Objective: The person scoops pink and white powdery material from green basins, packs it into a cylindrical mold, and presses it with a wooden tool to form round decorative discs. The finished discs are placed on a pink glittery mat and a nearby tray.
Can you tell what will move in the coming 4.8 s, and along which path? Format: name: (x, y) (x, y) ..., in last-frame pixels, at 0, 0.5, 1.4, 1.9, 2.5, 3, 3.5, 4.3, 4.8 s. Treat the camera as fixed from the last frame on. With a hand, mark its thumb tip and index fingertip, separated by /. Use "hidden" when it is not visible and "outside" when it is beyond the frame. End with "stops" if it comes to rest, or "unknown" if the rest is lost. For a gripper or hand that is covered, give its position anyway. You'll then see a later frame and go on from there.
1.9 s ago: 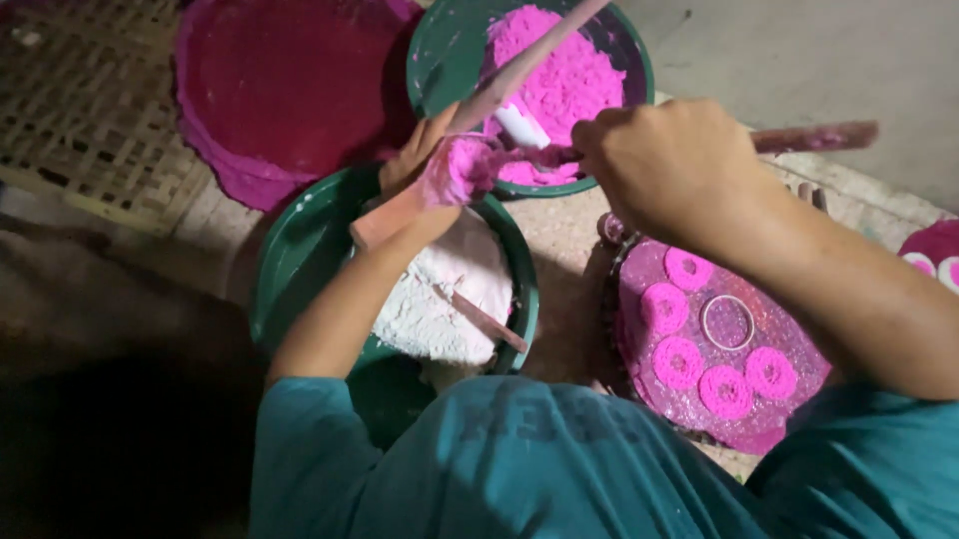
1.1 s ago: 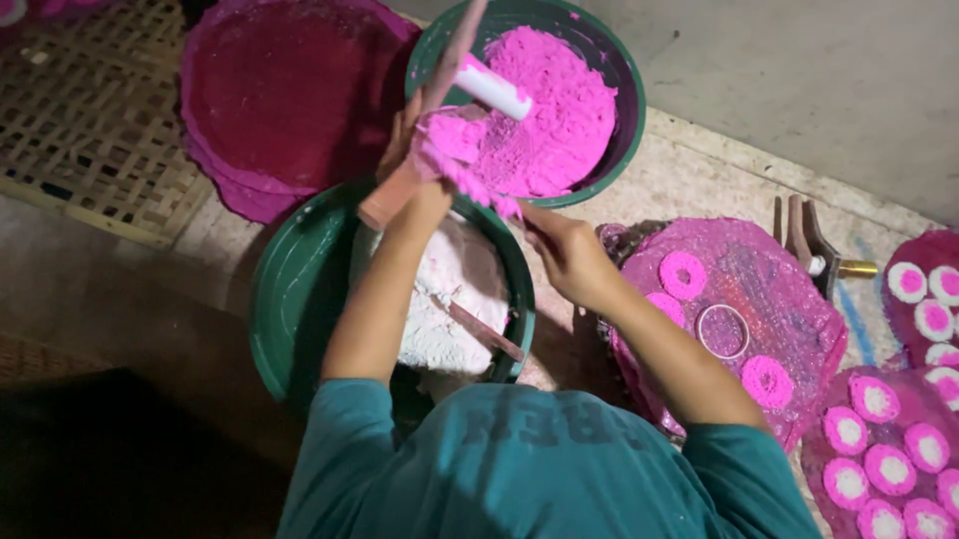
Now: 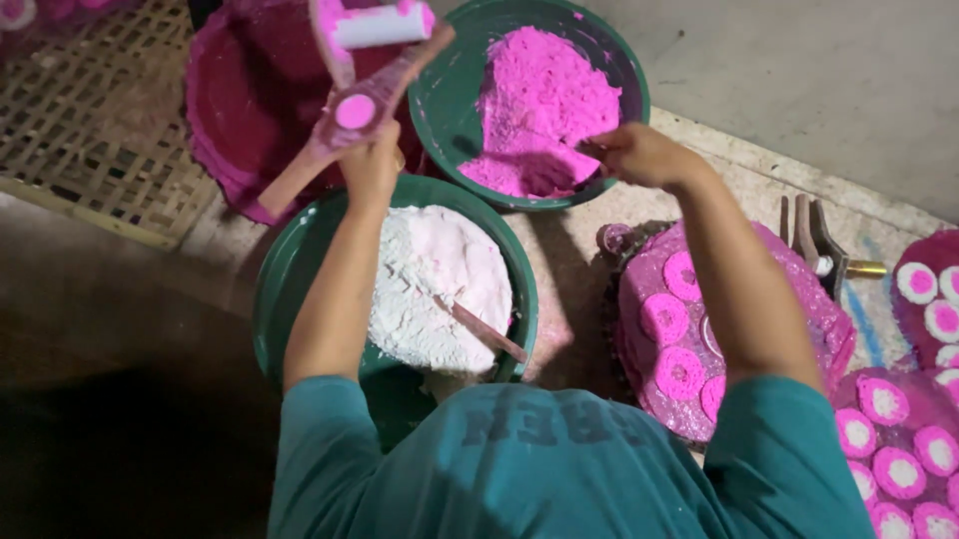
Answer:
wooden press with pink dough: (357, 82) (614, 252) (868, 389) (869, 405) (793, 374) (754, 357) (753, 335) outside outside
wooden spatula for pink dough: (577, 150) (551, 171) stops
thin white ring mold: (716, 332) (731, 349) (746, 366) (730, 364) hidden hidden (718, 366) (723, 365) (778, 351)
left hand: (395, 116)/(370, 99) (572, 306)/(591, 276) (720, 364)/(738, 335) (711, 363)/(716, 345) (720, 286)/(752, 273) (676, 266)/(698, 268) (681, 237)/(705, 257) (716, 389)/(731, 314) (751, 381)/(783, 308)
right hand: (600, 159)/(583, 148) (752, 207)/(761, 103) (850, 498)/(826, 415) (891, 504)/(833, 439) (863, 413)/(803, 435) (808, 390)/(784, 443) (797, 378)/(784, 397) outside/(926, 448) outside

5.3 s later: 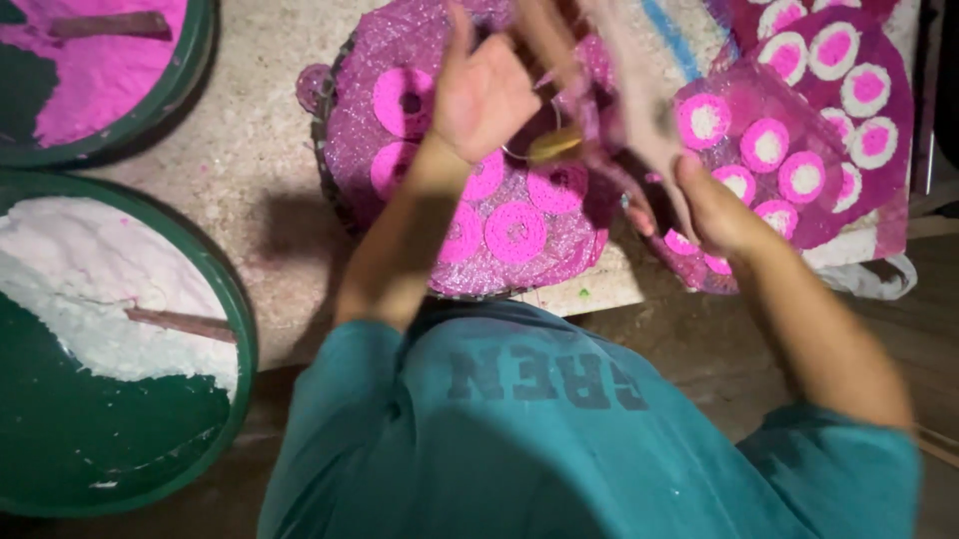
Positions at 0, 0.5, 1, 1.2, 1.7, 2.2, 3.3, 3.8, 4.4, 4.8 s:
wooden press with pink dough: (614, 105) (539, 78) (545, 57) (535, 68) (706, 77) (778, 139) (336, 472) outside outside outside
wooden spatula for pink dough: (109, 25) (109, 25) (109, 25) (109, 25) (109, 25) (109, 25) (109, 25) outside outside outside
thin white ring mold: (532, 132) (532, 132) (532, 132) (532, 132) (526, 118) (499, 60) (477, 8) stops
left hand: (472, 22)/(552, 16) outside/(440, 7) outside outside (534, 131)/(527, 35) (505, 121)/outside (351, 461)/(341, 432) outside/(27, 271) outside outside
right hand: (693, 154)/(630, 188) (596, 97)/(610, 150) (597, 83)/(607, 103) (587, 95)/(600, 128) (758, 124)/(713, 161) (807, 215)/(736, 196) (443, 475)/(462, 408) outside outside outside

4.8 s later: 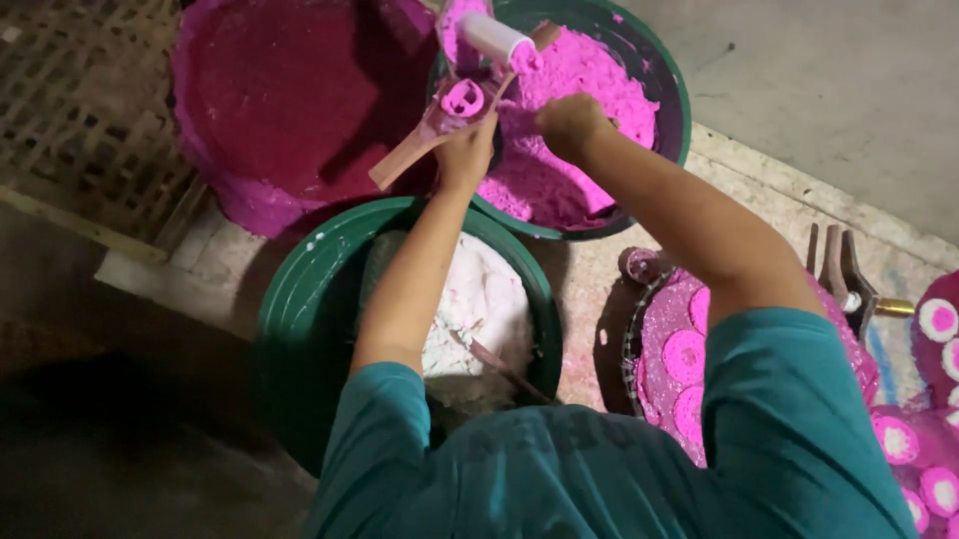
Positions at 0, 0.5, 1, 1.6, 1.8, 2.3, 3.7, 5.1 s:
wooden press with pink dough: (468, 78) (488, 111) (551, 206) (545, 216) (570, 226) (512, 172) (503, 162) (695, 325)
wooden spatula for pink dough: (524, 120) (679, 181) (720, 277) (823, 324) (786, 300) (623, 231) (662, 166) (627, 144)
left hand: (490, 105)/(484, 101) (494, 128)/(471, 80) (545, 238)/(543, 200) (540, 240)/(539, 181) (563, 246)/(569, 187) (521, 182)/(497, 144) (496, 233)/(503, 194) (607, 354)/(620, 345)
right hand: (557, 124)/(558, 129) (687, 203)/(660, 182) (678, 296)/(652, 263) (760, 336)/(731, 304) (727, 316)/(698, 283) (682, 294)/(666, 241) (700, 231)/(701, 195) (862, 305)/(874, 205)

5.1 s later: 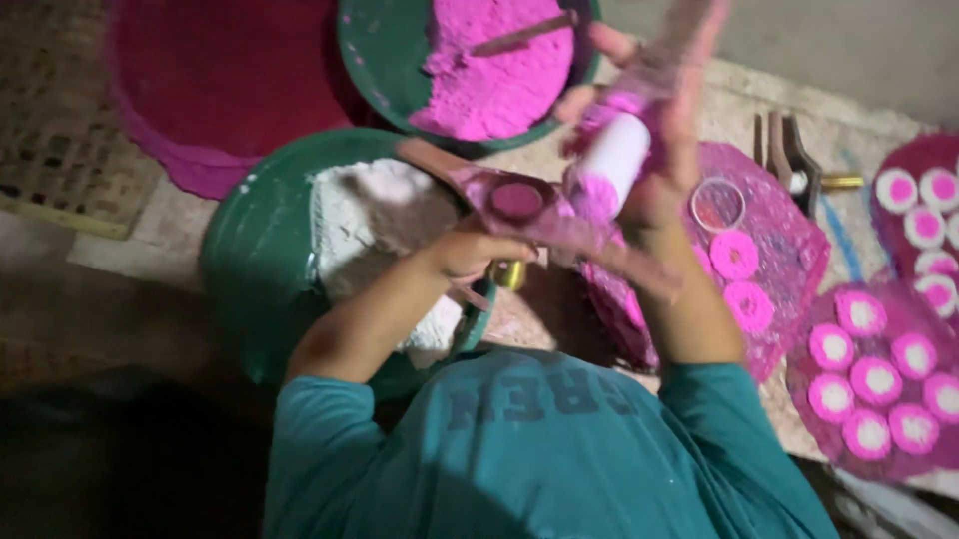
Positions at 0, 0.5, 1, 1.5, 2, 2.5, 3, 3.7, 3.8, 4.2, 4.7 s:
wooden press with pink dough: (577, 187) (710, 295) (911, 350) (920, 310) (876, 287) (751, 291) (735, 237) (722, 227) (717, 231) (731, 238) (854, 177)
thin white ring mold: (718, 205) (718, 205) (718, 205) (718, 205) (666, 259) (670, 274) (670, 274) (670, 274) (670, 274) (670, 274) (663, 269)
round tray with pink glittery mat: (712, 269) (712, 269) (698, 262) (683, 271) (719, 277) stops
left hand: (520, 245)/(538, 238) (652, 331)/(669, 308) (672, 182)/(682, 161) (575, 269)/(568, 247) (641, 290)/(651, 273) (627, 182)/(713, 180) (599, 160)/(626, 171) (601, 155)/(629, 175) (586, 156)/(614, 174) (612, 175)/(630, 183) (645, 305)/(657, 229)
right hand: (681, 105)/(688, 10) (698, 339)/(739, 298) (808, 425)/(800, 366) (825, 388)/(814, 336) (807, 369)/(796, 316) (791, 336)/(723, 361) (758, 274)/(736, 325) (736, 270)/(737, 295) (726, 272)/(724, 294) (749, 276)/(760, 306) (783, 165)/(783, 184)

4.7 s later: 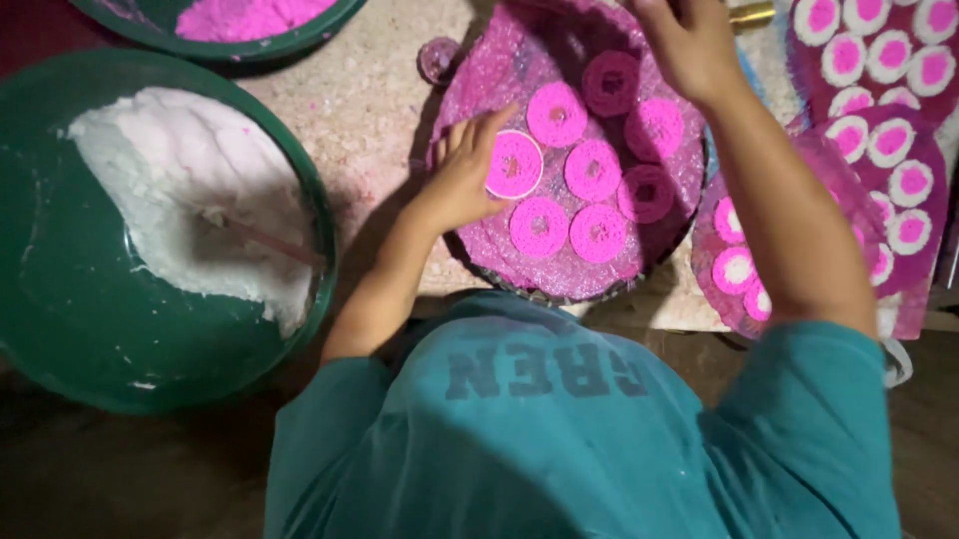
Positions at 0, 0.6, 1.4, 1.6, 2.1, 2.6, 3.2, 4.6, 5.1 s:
wooden press with pink dough: (704, 12) outside outside stops
wooden press with white dough: (712, 55) (712, 55) outside (818, 84) (555, 125) (544, 108) (576, 166) (665, 135) (648, 100)
thin white ring mold: (509, 165) (412, 181) (411, 209) (404, 211) (387, 214) stops
left hand: (508, 205)/(504, 110) (432, 199)/(378, 153) (452, 195)/(440, 164) (504, 104)/(493, 31) (414, 6)/(468, 21) (410, 12)/(451, 36) (464, 66)/(503, 86) (555, 18)/(583, 53) outside/(566, 29)
right hand: outside/(648, 24) outside (863, 46)/(842, 23) (779, 124)/(716, 79) (626, 122)/(623, 170) (595, 128)/(599, 149) (626, 195)/(625, 221) (688, 167)/(680, 198) (670, 141)/(669, 161)

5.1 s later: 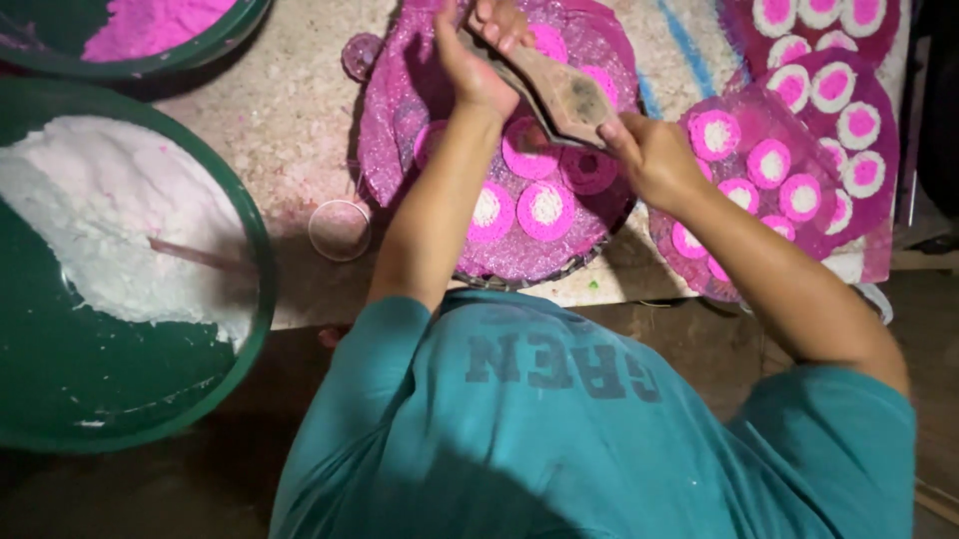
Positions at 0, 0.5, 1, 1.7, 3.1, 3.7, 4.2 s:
wooden press with white dough: (554, 96) (504, 52) (515, 46) outside (40, 384) outside outside
wooden spatula for white dough: (202, 256) (202, 256) (202, 256) (202, 256) hidden (60, 201) outside
left hand: outside/(479, 22) outside outside/(495, 9) (384, 305)/(374, 252) (142, 369)/(176, 356) outside outside
right hand: (603, 125)/(609, 143) (558, 84)/(572, 102) (570, 86)/(577, 110) (640, 15)/(674, 7) outside (100, 206)/(78, 190) outside

